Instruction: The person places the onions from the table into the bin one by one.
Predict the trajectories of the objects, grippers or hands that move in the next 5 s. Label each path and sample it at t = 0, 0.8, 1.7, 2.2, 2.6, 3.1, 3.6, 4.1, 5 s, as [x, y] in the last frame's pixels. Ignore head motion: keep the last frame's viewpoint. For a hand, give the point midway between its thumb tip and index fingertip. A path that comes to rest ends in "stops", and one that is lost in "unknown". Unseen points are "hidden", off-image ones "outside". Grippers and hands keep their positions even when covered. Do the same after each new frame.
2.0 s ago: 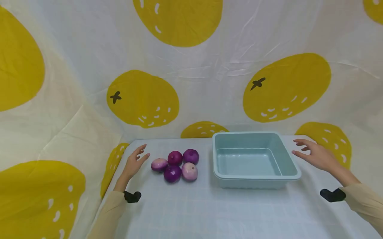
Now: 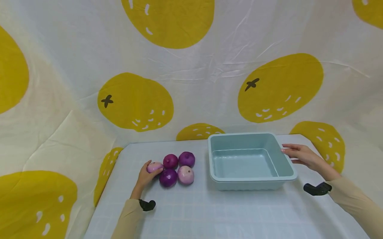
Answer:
pale pink onion: [155, 167] [155, 167] [150, 163] [159, 158] [173, 157] [189, 148] [206, 140] [224, 139] [240, 148]
left hand: [153, 166] [154, 166] [150, 162] [159, 156] [174, 154] [192, 147] [211, 138] [228, 139] [245, 150]

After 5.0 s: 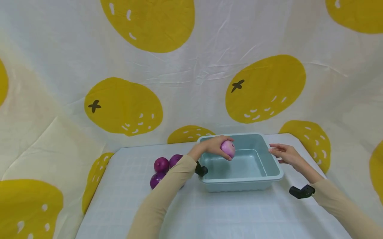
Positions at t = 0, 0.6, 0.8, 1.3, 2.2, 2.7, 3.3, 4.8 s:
pale pink onion: [227, 149] [234, 156] [234, 158] [232, 165] [227, 167] [221, 168] stops
left hand: [233, 151] [238, 158] [238, 160] [236, 167] [234, 162] [228, 153] [212, 146] [170, 163]

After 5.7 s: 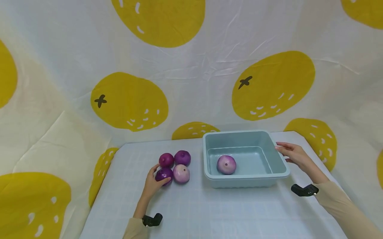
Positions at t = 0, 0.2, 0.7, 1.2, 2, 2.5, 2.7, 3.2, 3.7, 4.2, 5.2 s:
dark purple onion: [164, 175] [164, 175] [164, 174] [161, 173] [169, 162] [183, 150] [190, 146] [206, 133] [220, 128] [232, 129] [249, 144]
left hand: [162, 172] [163, 175] [165, 175] [161, 172] [170, 159] [185, 147] [192, 142] [209, 130] [223, 127] [236, 129] [253, 148]

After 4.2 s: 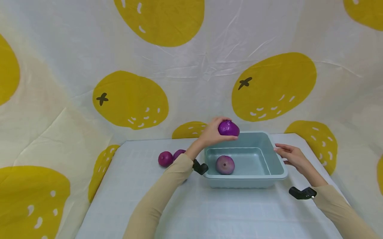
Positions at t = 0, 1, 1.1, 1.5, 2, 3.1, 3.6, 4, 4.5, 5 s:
dark purple onion: [229, 129] [246, 145] [245, 149] [247, 153] [249, 158] [240, 162] stops
left hand: [234, 129] [251, 148] [250, 152] [251, 157] [252, 162] [245, 163] [245, 149] [227, 137] [198, 134] [180, 144]

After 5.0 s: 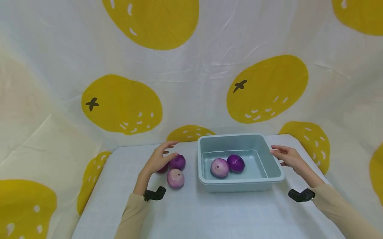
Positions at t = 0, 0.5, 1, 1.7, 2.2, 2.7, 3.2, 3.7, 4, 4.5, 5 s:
magenta red onion: [162, 166] [162, 166] [162, 166] [162, 166] [160, 165] [160, 164] [160, 164] [159, 165] [156, 165] [153, 162] [160, 155]
left hand: [177, 148] [167, 153] [158, 155] [157, 163] [159, 165] [161, 166] [161, 166] [160, 166] [156, 166] [153, 162] [162, 155]

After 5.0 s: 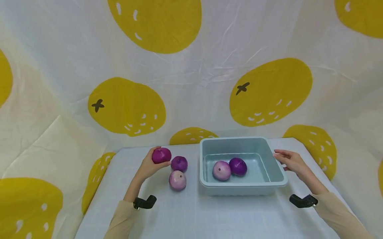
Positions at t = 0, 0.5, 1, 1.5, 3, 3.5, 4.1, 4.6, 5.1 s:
magenta red onion: [162, 156] [183, 149] [206, 146] [221, 150] [230, 156] [225, 163] stops
left hand: [163, 156] [186, 149] [211, 148] [225, 153] [231, 157] [222, 151] [190, 146] [175, 162] [174, 177]

